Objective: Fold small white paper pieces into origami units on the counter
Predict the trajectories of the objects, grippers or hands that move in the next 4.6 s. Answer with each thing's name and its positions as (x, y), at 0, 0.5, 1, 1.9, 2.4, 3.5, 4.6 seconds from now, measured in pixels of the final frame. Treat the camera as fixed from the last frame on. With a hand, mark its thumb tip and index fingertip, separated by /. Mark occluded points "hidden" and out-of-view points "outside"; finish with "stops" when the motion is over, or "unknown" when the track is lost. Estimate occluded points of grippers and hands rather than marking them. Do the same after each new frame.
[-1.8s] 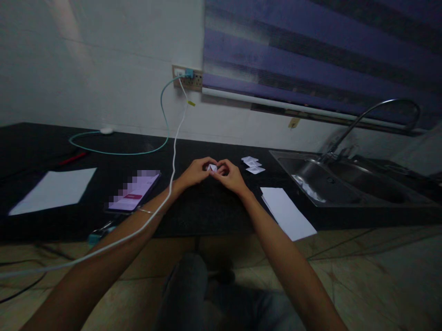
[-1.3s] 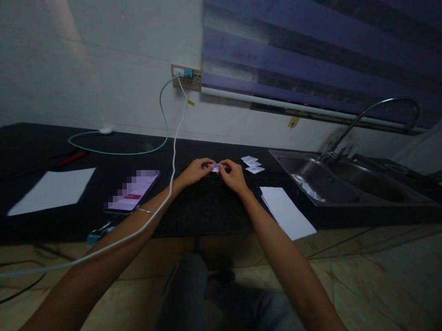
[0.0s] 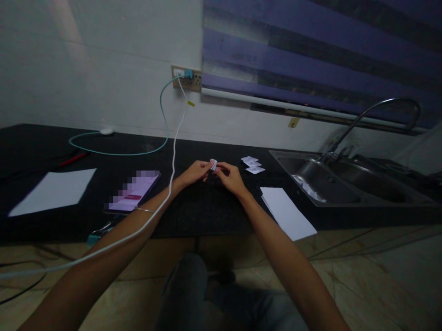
left hand: (216, 162)/(211, 176) (215, 164)/(211, 171) (216, 166)/(212, 174) (209, 152)/(210, 158) (217, 162)/(216, 172) (212, 158)/(213, 168) (214, 166)/(213, 173)
right hand: (213, 169)/(211, 166) (219, 163)/(219, 163) (215, 168)/(215, 172) (224, 159)/(225, 162) (221, 162)/(223, 162) (218, 170)/(219, 166) (217, 170)/(215, 169)

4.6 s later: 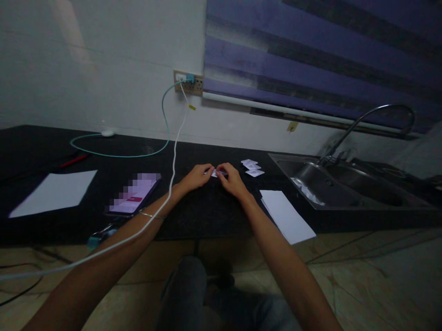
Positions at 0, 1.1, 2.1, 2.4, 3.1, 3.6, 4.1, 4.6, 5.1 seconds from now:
small white folded origami unit: (215, 173) (254, 179) (259, 179) stops
white square paper sheet: (278, 205) (278, 205) (282, 213) (279, 212) (277, 214) (233, 174) (208, 178) (204, 167) (207, 166)
left hand: (215, 169)/(214, 176) (216, 173)/(215, 180) (217, 175)/(216, 181) (216, 176)/(215, 182) (216, 175)/(215, 182) (209, 153)/(221, 168) (219, 167)/(223, 174) (214, 162)/(213, 165) (212, 165)/(211, 167)
right hand: (218, 173)/(216, 172) (260, 179)/(255, 178) (273, 213)/(278, 209) (276, 211)/(277, 212) (279, 209)/(281, 219) (253, 166)/(251, 164) (217, 162)/(219, 155) (212, 169)/(213, 172) (215, 168)/(216, 170)

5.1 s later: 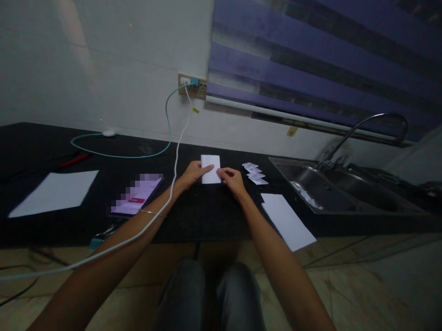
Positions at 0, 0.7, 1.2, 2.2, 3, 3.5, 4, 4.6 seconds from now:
white square paper sheet: (211, 169) (212, 166) (211, 164) (218, 162) (216, 164) (213, 166) (211, 167) (209, 170)
left hand: (214, 168)/(213, 169) (217, 176)/(213, 177) (216, 174)/(209, 176) (218, 174)/(212, 186) (214, 169)/(209, 182) (212, 164)/(206, 176) (209, 165)/(206, 169) (204, 156)/(201, 163)
right hand: (218, 170)/(217, 173) (218, 171)/(217, 178) (217, 175)/(217, 180) (222, 172)/(221, 178) (221, 174)/(220, 180) (219, 175)/(219, 182) (219, 177)/(219, 184) (218, 179)/(218, 185)

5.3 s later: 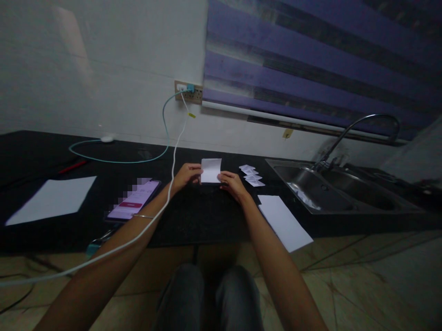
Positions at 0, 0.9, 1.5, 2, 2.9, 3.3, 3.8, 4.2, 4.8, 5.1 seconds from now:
white square paper sheet: (211, 171) (216, 181) (213, 174) (212, 172) (216, 170) (214, 168) (212, 172) (210, 176) (208, 181) (210, 181)
left hand: (205, 172)/(203, 175) (218, 185)/(213, 193) (218, 180)/(210, 189) (217, 179)/(210, 188) (214, 177)/(208, 189) (213, 177)/(204, 186) (213, 177)/(204, 189) (213, 176)/(208, 190) (215, 180)/(206, 189) (214, 175)/(205, 188)
right hand: (218, 176)/(217, 175) (217, 176)/(219, 164) (215, 175)/(217, 181) (213, 178)/(213, 185) (219, 178)/(222, 183) (214, 178)/(213, 183) (212, 182)/(213, 188) (211, 187)/(212, 193) (209, 190)/(209, 195) (209, 185)/(210, 194)

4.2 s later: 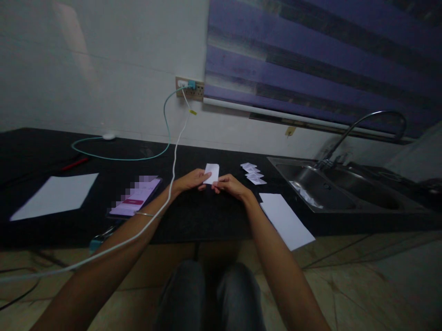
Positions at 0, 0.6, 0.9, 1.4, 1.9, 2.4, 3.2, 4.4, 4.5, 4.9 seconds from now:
left hand: (214, 174)/(209, 188) (216, 177)/(207, 187) (215, 173)/(206, 185) (213, 168)/(203, 184) (214, 170)/(205, 182) (212, 166)/(205, 181) (213, 170)/(210, 183) (214, 172)/(208, 179) stops
right hand: (213, 185)/(214, 190) (211, 188)/(210, 193) (211, 183)/(212, 192) (212, 185)/(213, 194) (216, 175)/(217, 168) (215, 176)/(216, 167) (217, 174)/(217, 163) (205, 178)/(215, 163) (205, 178)/(214, 162) (203, 181)/(209, 162)

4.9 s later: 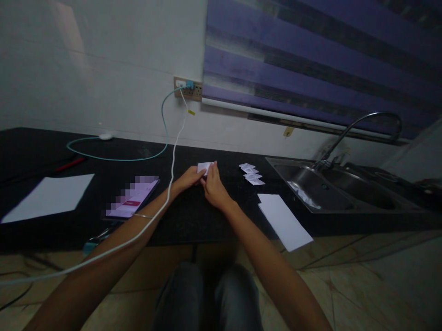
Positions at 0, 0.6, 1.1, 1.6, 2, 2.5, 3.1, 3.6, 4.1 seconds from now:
white square paper sheet: (205, 168) (209, 170) (207, 170) (212, 175) (205, 179) (213, 173) (211, 174) (214, 168) (218, 168)
left hand: (211, 170)/(206, 177) (214, 171)/(209, 180) (205, 161)/(215, 171) (211, 166)/(214, 180) (212, 175)/(211, 179) (209, 174)/(207, 178) (206, 173)/(209, 177) (210, 174)/(208, 177) (215, 178)/(211, 181)
right hand: (201, 181)/(207, 163) (216, 173)/(215, 163) (217, 170)/(213, 170) (214, 177)/(212, 174) (207, 180)/(206, 179) (209, 181)/(209, 176) (214, 176)/(211, 178) (218, 172)/(216, 173) (217, 169)/(218, 171)

